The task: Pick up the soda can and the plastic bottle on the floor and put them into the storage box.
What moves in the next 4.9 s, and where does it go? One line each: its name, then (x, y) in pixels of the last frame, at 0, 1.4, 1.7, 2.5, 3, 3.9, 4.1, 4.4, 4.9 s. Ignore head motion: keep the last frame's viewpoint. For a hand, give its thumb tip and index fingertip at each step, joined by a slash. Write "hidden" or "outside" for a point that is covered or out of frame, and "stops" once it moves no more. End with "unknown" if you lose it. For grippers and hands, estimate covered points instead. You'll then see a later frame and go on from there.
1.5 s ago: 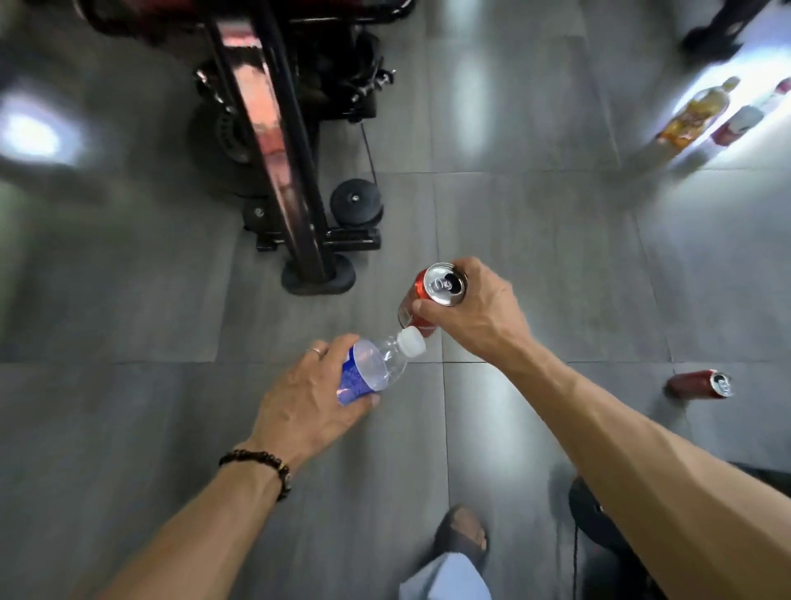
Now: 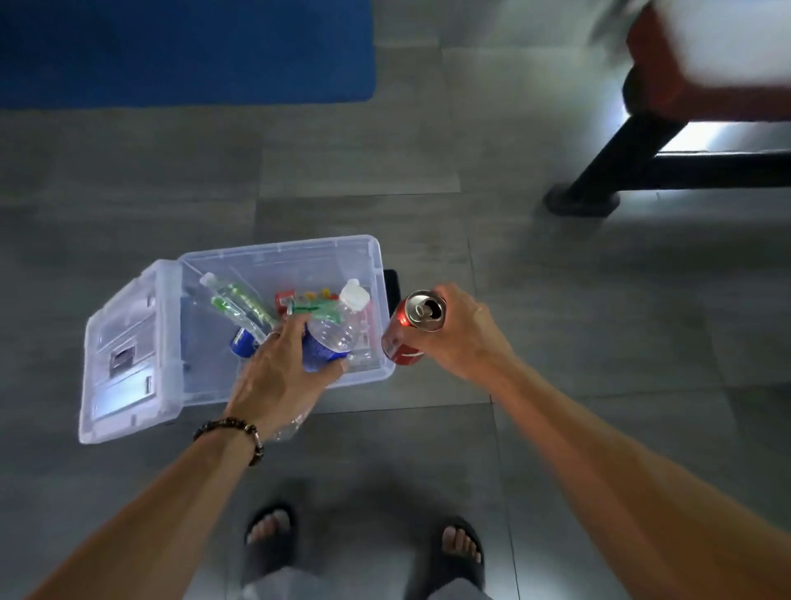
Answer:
red soda can: (412, 329) (365, 313) hidden hidden hidden hidden hidden hidden hidden
left hand: (349, 363)/(322, 328) (513, 308)/(534, 270) outside unknown
right hand: (394, 330)/(418, 304) (627, 281)/(701, 261) unknown

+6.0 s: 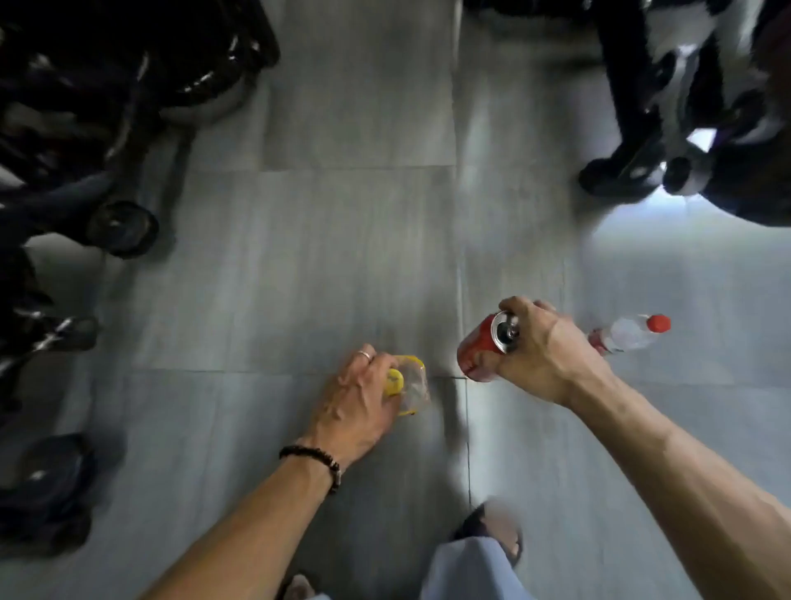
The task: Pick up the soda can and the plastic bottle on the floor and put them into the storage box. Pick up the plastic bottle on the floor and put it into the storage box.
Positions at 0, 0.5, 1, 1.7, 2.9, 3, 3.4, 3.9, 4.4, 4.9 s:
red soda can: (487, 345) outside outside hidden hidden hidden outside outside outside hidden
yellow-capped iced tea bottle: (405, 385) (20, 542) outside outside hidden hidden outside outside outside hidden
left hand: (408, 391)/(400, 370) outside outside unknown
right hand: (473, 361)/(496, 311) outside outside unknown

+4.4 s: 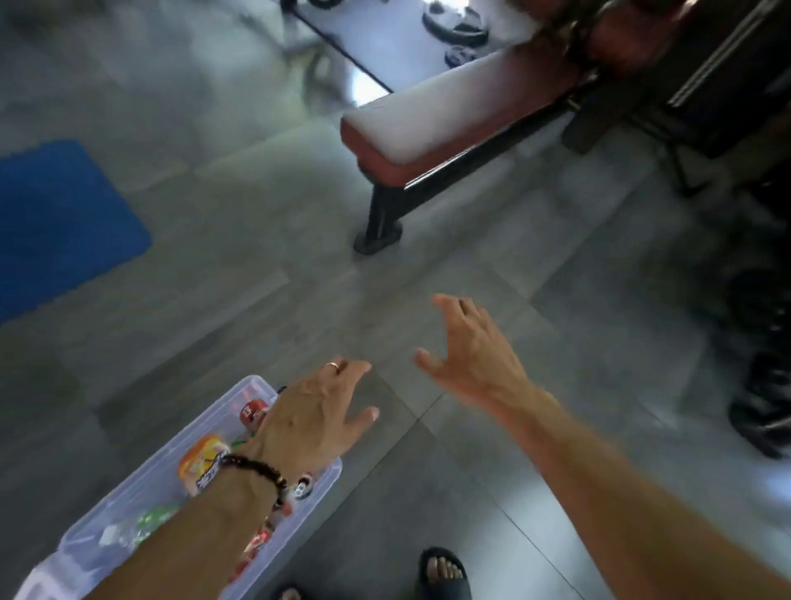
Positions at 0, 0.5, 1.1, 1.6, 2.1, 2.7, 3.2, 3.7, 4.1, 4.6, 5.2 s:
left hand: (383, 401)/(374, 354) outside outside outside outside outside outside outside outside outside outside
right hand: (413, 346)/(433, 290) outside outside outside outside outside outside outside outside outside outside

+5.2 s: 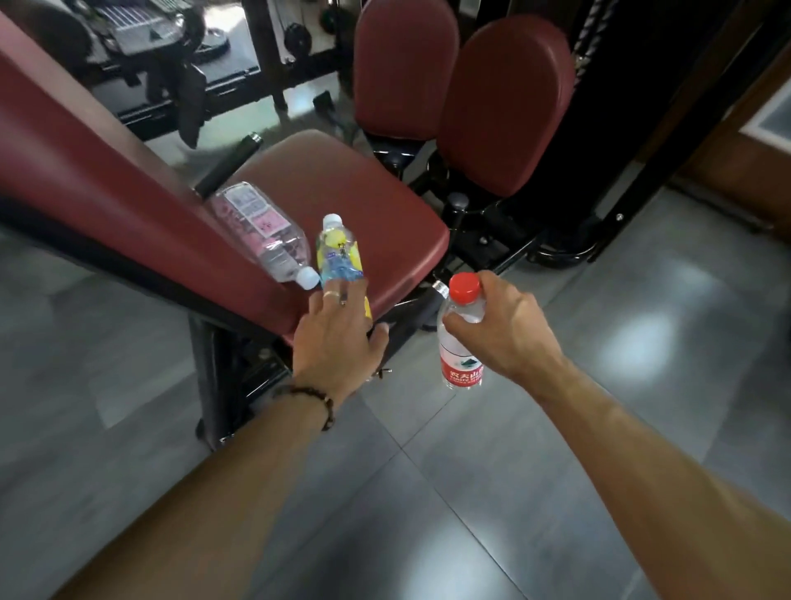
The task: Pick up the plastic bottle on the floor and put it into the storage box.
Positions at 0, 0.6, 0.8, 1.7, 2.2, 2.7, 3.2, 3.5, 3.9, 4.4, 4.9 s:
red-capped water bottle: (461, 336) (461, 324) (446, 346) outside outside outside outside outside outside outside outside
bottle with yellow and blue lemon label: (340, 266) (364, 286) (347, 337) outside outside outside outside outside outside stops
left hand: (385, 319)/(364, 282) (379, 336)/(356, 276) (363, 395)/(331, 325) outside outside outside outside outside outside outside outside
right hand: (450, 309)/(468, 301) (444, 298)/(460, 287) (425, 320)/(440, 307) outside outside outside outside outside outside outside outside

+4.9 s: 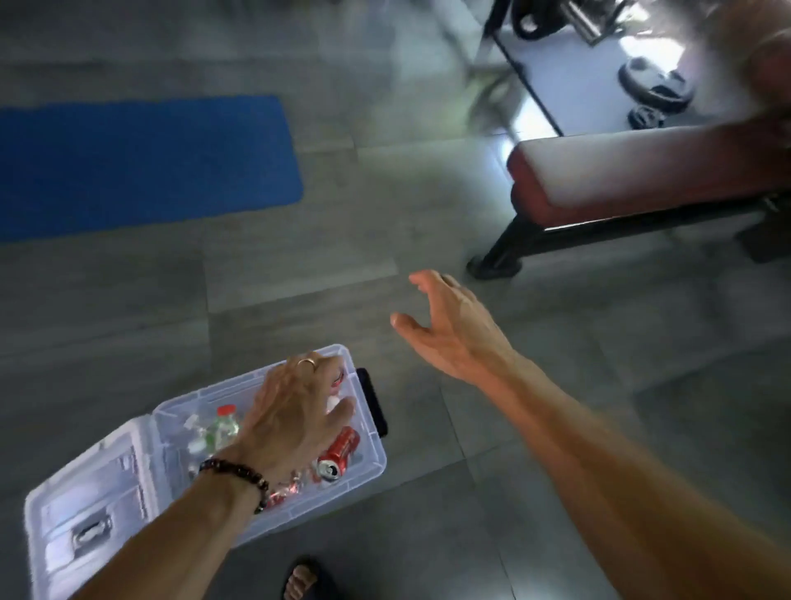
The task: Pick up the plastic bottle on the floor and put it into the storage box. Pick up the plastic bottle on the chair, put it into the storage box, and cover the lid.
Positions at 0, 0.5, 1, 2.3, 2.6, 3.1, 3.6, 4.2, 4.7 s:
left hand: (357, 388)/(345, 362) outside unknown
right hand: (393, 311)/(412, 273) outside unknown

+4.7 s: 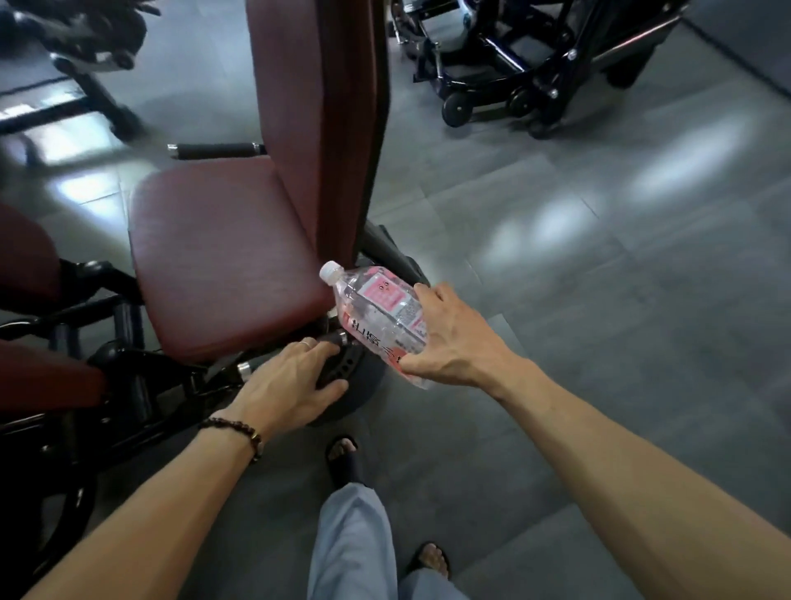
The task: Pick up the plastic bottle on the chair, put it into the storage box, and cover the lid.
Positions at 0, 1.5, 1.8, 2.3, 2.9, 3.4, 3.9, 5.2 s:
large clear bottle with pink label: (384, 319) outside outside outside outside outside stops
left hand: (350, 376)/(342, 341) outside outside outside outside outside outside outside
right hand: (396, 359)/(411, 304) outside outside outside outside outside outside outside

